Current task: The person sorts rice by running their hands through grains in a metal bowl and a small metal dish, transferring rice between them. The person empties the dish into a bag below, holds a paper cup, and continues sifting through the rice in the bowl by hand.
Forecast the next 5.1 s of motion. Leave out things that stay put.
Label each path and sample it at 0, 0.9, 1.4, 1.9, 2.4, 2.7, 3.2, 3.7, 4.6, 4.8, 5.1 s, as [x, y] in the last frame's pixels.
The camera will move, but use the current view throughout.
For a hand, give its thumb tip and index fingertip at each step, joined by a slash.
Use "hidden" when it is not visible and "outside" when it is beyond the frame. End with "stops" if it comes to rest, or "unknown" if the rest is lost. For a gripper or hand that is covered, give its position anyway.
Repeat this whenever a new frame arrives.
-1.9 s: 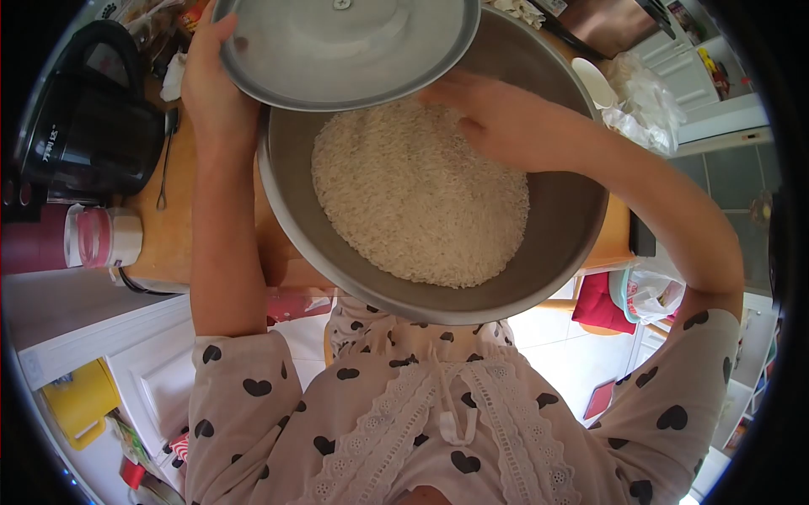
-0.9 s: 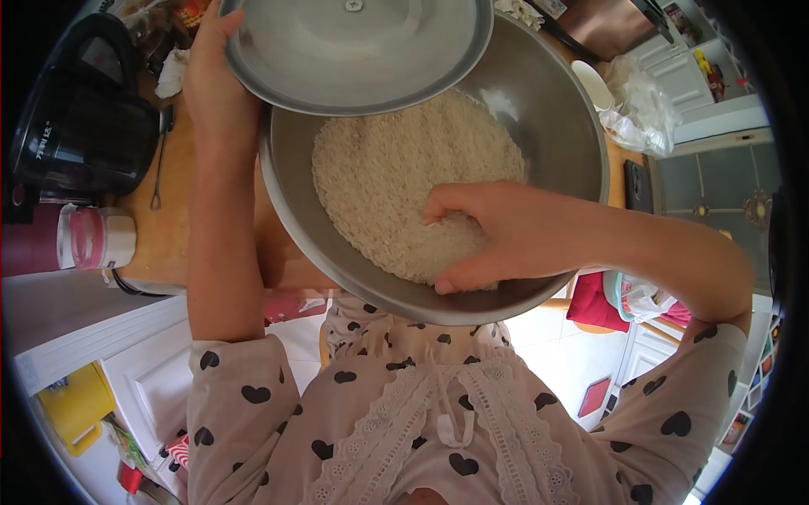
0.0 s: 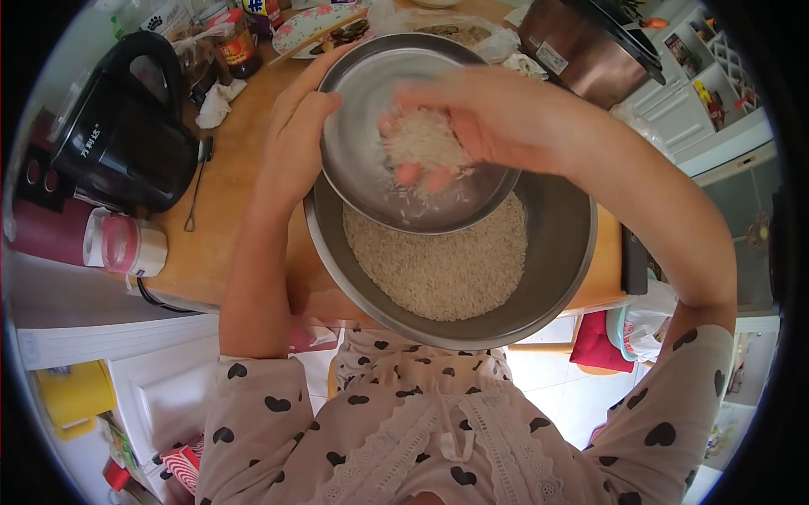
small round metal dish: [420, 133] [404, 102] [402, 107] [401, 107] [404, 123] [408, 128] [410, 128] [404, 118] [398, 109] [397, 107] [401, 113]
handful of white rice: [425, 143] hidden hidden [455, 285] [516, 248] [452, 141] [464, 75] [459, 164] [446, 274] [421, 287] [477, 271]
left hand: [332, 99]/[358, 52] [298, 85]/[309, 44] [296, 83]/[308, 46] [295, 85]/[306, 48] [317, 93]/[340, 53] [316, 96]/[340, 54] [312, 93]/[334, 53] [305, 87]/[325, 49] [295, 85]/[302, 47] [293, 85]/[300, 49] [302, 87]/[310, 49]
right hand: [400, 86]/[385, 126] [480, 219]/[456, 191] [497, 217]/[492, 197] [438, 306]/[442, 291] [474, 211]/[486, 258] [411, 98]/[418, 146] [435, 4]/[422, 70] [531, 164]/[518, 163] [433, 302]/[438, 257] [394, 292]/[391, 286] [438, 242]/[459, 287]

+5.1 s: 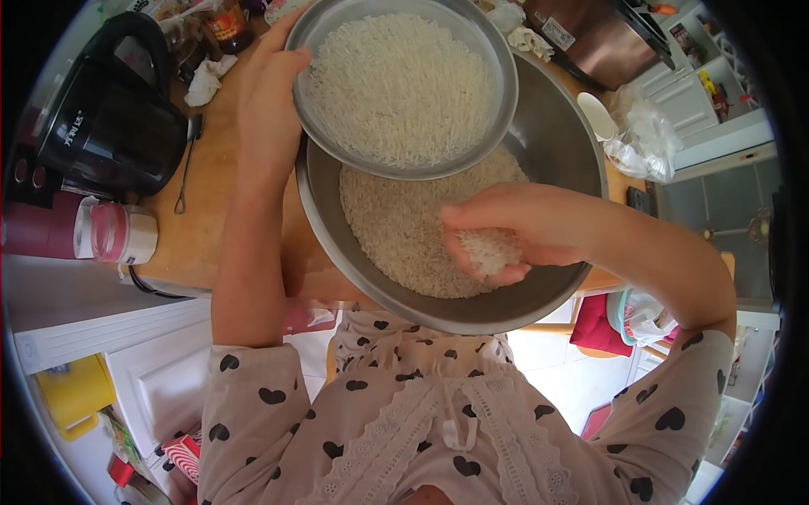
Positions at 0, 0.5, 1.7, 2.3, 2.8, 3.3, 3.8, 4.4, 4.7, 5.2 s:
small round metal dish: [403, 80] [408, 94] [421, 97] [399, 66] [402, 82] [403, 82] [407, 91] [415, 96] [416, 92] [490, 106]
handful of white rice: [488, 250] [469, 119] hidden hidden hidden [443, 265] [522, 254] hidden hidden hidden
left hand: [293, 52]/[303, 14] [311, 55]/[333, 17] [314, 58]/[341, 19] [287, 50]/[302, 12] [285, 50]/[297, 13] [284, 51]/[293, 18] [311, 55]/[333, 15] [314, 60]/[339, 19] [311, 57]/[334, 15] [368, 97]/[352, 55]
right hand: [445, 217]/[468, 267] [428, 35]/[418, 117] [446, 58]/[396, 46] [528, 142]/[504, 141] [491, 263]/[448, 257] [441, 281]/[439, 254] [480, 229]/[492, 265] outside/[439, 18] [557, 120]/[531, 138] [609, 131]/[565, 129]

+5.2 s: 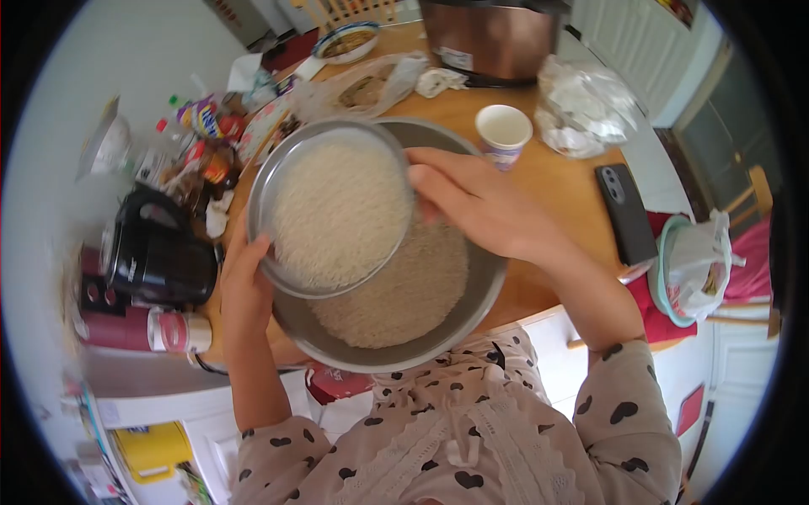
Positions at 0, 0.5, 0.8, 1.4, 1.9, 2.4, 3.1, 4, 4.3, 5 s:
small round metal dish: [331, 207] [374, 199] [378, 181] [381, 185] stops
handful of white rice: hidden hidden hidden hidden hidden [417, 333] [346, 172] hidden hidden hidden
left hand: [261, 238]/[263, 202] [313, 292]/[310, 253] [350, 287]/[345, 264] [383, 310]/[409, 293] [378, 336]/[357, 298] [443, 315]/[420, 325] [362, 126]/[367, 146] [291, 267]/[292, 254] [386, 289]/[390, 257] [380, 313]/[361, 300]
right hand: [412, 174]/[411, 182] [440, 139]/[422, 119] [448, 122]/[436, 98] [443, 132]/[423, 112] [443, 133]/[423, 114] [448, 126]/[438, 106] [441, 139]/[428, 120] [444, 131]/[436, 116] [441, 130]/[434, 111] [444, 126]/[438, 107]

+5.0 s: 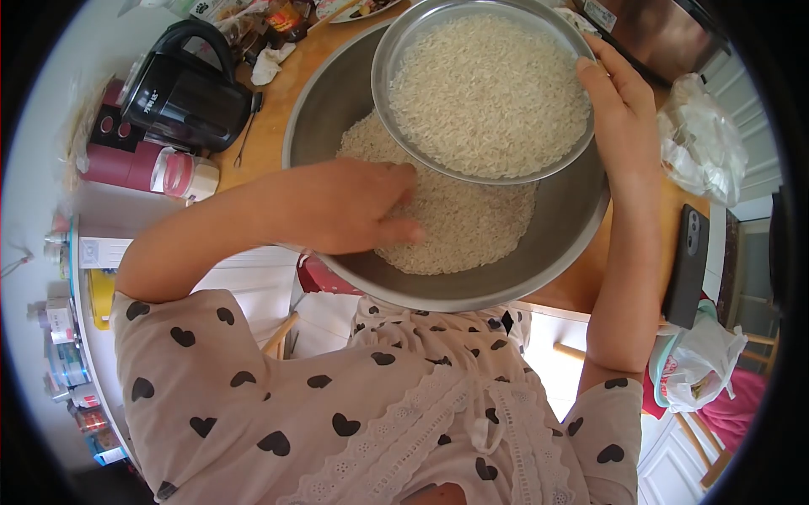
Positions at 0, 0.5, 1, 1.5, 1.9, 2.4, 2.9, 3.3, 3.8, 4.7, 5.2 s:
handful of white rice: hidden [445, 271] [489, 60] hidden hidden hidden [361, 212] [480, 56] hidden hidden [450, 263]
left hand: [414, 229]/[396, 203] [489, 253]/[451, 270] [555, 15]/[533, 51] [347, 169]/[352, 152] [442, 231]/[455, 205] [486, 272]/[479, 259] [416, 205]/[380, 229] outside/[524, 35] [328, 130]/[344, 132] [389, 235]/[383, 199] [496, 243]/[473, 254]

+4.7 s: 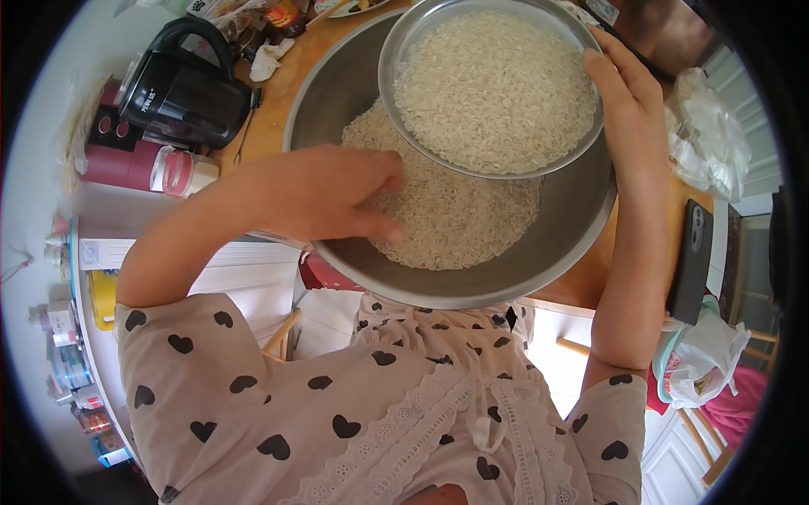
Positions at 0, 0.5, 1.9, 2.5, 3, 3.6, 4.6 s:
handful of white rice: hidden [455, 259] hidden hidden [401, 249] [355, 122] hidden
left hand: [392, 231]/[385, 194] [501, 239]/[478, 249] [338, 113]/[335, 111] [484, 192]/[501, 169] [442, 236]/[425, 240] [426, 114]/[398, 145] [362, 134]/[366, 120]

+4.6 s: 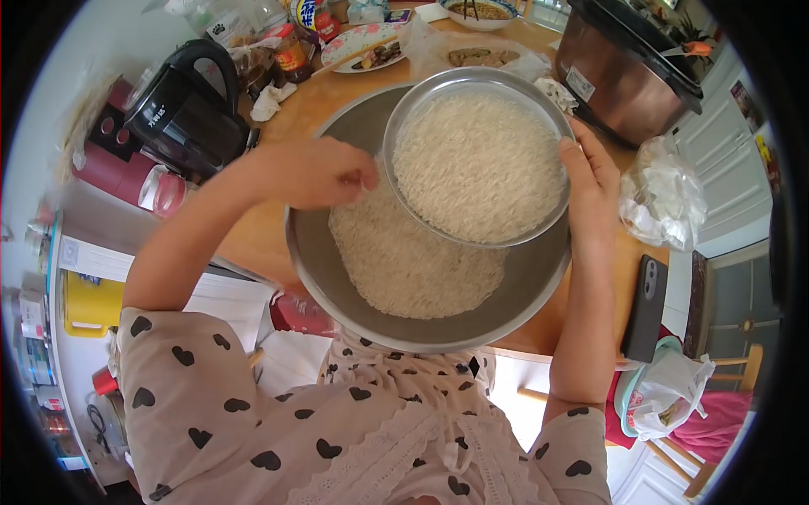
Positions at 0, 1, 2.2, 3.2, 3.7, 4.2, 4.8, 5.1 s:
handful of white rice: hidden [415, 311] hidden [390, 286] [472, 168] [411, 90] hidden hidden
left hand: [360, 197]/[362, 183] [429, 319]/[419, 312] [362, 127]/[355, 133] [441, 293]/[410, 302] [527, 139]/[509, 165] [450, 38]/[463, 73] [462, 55]/[475, 68] [405, 82]/[422, 70]

